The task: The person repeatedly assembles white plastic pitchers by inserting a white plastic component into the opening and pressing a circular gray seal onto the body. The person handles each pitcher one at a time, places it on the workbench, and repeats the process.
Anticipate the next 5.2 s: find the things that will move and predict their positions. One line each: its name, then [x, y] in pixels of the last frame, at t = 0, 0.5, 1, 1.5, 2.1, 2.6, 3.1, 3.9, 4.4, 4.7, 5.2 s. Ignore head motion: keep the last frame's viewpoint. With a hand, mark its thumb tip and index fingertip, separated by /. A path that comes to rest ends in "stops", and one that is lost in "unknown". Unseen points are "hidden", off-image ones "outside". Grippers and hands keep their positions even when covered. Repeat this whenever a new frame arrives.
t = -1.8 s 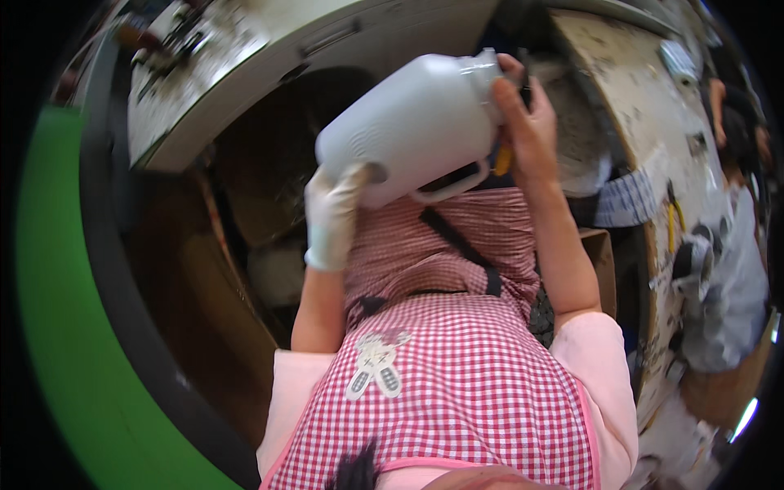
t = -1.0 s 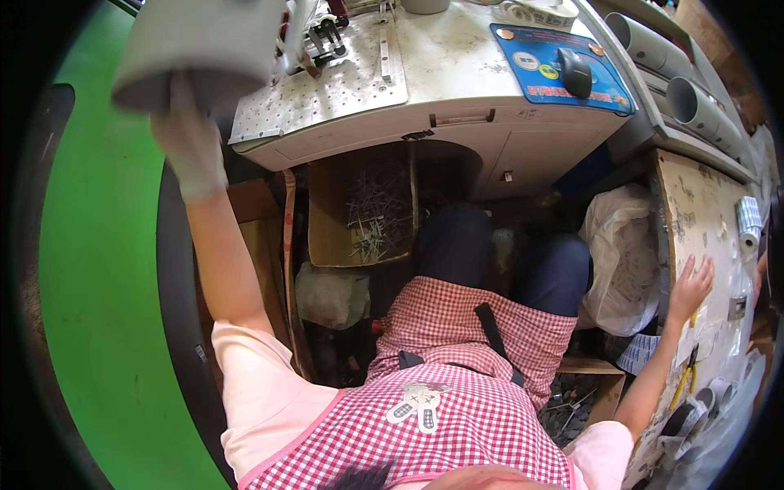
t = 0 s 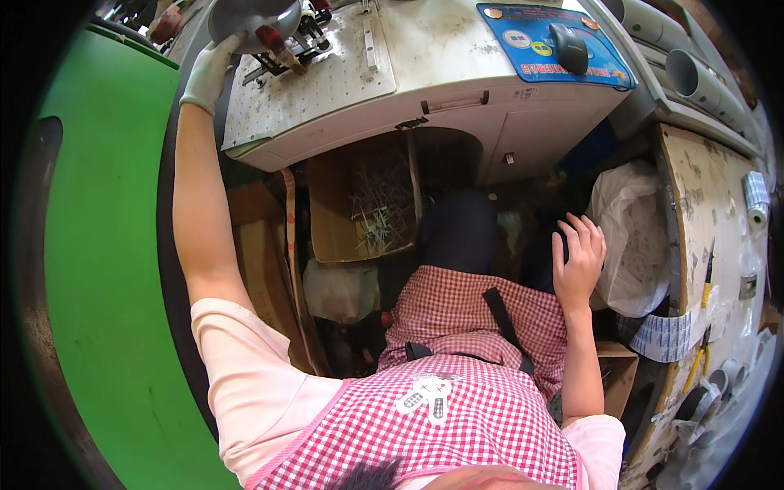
white plastic pitcher: hidden hidden [225, 248] [272, 253] [437, 289] [492, 330] [401, 278] [410, 291] [404, 270] [359, 228] [318, 203]
yellow-handled knife: [708, 279] [708, 279] [708, 279] [708, 279] [708, 279] [708, 279] [703, 252] [599, 314] [467, 358] [537, 322] [713, 263]
white plastic sprue: hidden hidden hidden hidden [416, 182] [490, 284] [380, 316] [458, 348] [429, 357] hidden hidden
left hand: [236, 30]/[240, 33] [231, 243]/[230, 235] [261, 327]/[238, 338] [260, 267]/[256, 276] [427, 357]/[427, 339] [476, 331]/[490, 293] [406, 332]/[392, 296] [448, 337]/[446, 325] [441, 332]/[423, 328] [393, 260]/[342, 239] [296, 233]/[284, 227]
right hand: [559, 235]/[565, 224] [572, 240]/[577, 230] [573, 231]/[575, 220] [573, 232]/[575, 221] [517, 237]/[482, 222] [567, 306]/[561, 279] [709, 237]/[704, 222] [475, 301]/[494, 326] [436, 325]/[438, 355] [545, 264]/[521, 289] [715, 254]/[721, 254]

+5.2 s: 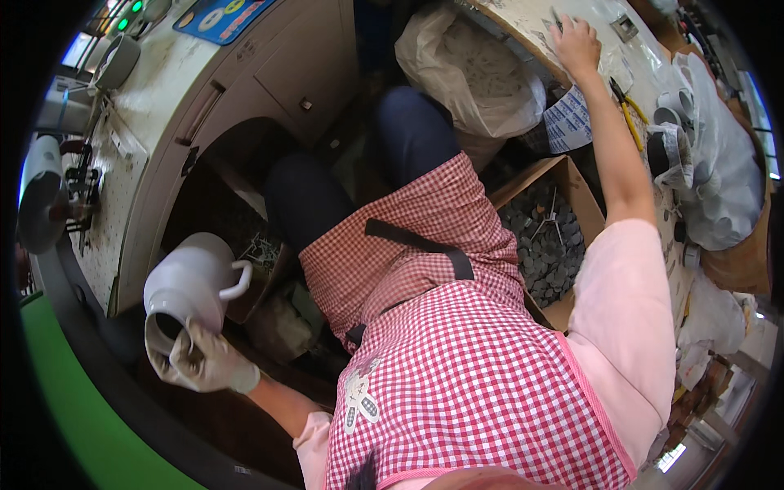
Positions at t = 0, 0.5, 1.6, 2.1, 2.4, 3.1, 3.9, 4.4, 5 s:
white plastic pitcher: [42, 196] [42, 196] [42, 196] [42, 196] [42, 196] hidden outside outside outside
white plastic pitcher: [191, 288] [249, 273] [288, 267] [314, 180] [304, 169] [354, 177] [372, 184] [374, 187] [379, 195]
yellow-handled knife: [560, 24] [577, 47] stops
left hand: [184, 328]/[176, 331] [240, 296]/[174, 292] [366, 279]/[267, 244] [247, 255]/[284, 244] [297, 254]/[299, 202] [337, 246]/[342, 204] [342, 257]/[348, 215] [340, 258]/[346, 215] [343, 268]/[349, 218]
right hand: [557, 19]/[565, 16] [487, 101]/[484, 96] [359, 279]/[344, 268] [367, 81]/[365, 96] [289, 11]/outside [73, 95]/[82, 83] outside outside outside

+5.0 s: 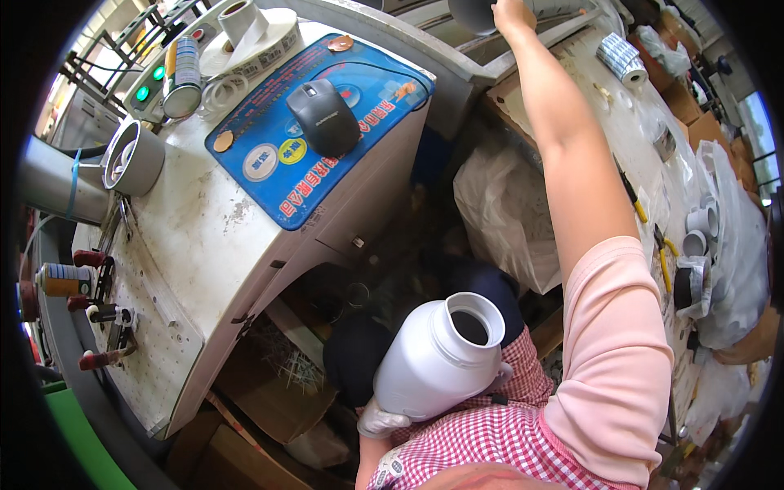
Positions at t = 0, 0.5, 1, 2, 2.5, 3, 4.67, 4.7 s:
white plastic pitcher: [439, 359] [401, 344] [417, 369] [417, 373] [417, 378] [405, 382] [386, 400] [385, 403]
yellow-handled knife: [633, 200] [633, 200] [633, 200] [633, 200] [633, 200] [633, 200] [618, 170] [613, 186]
round gray seal: hidden hidden hidden [441, 411] [437, 404] [424, 402] [384, 403] [384, 405]
left hand: [405, 427]/[408, 377] [378, 417]/[381, 370] [389, 435]/[398, 414] [427, 417]/[422, 394] [428, 413]/[423, 394] [419, 413]/[414, 399] [371, 426]/[378, 403] [370, 431]/[379, 407]
right hand: outside [563, 341]/[560, 349] [553, 352]/[554, 342] [448, 410]/[451, 400] [440, 403]/[466, 389] [430, 398]/[447, 385] [610, 167]/[601, 159] [607, 172]/[591, 166]

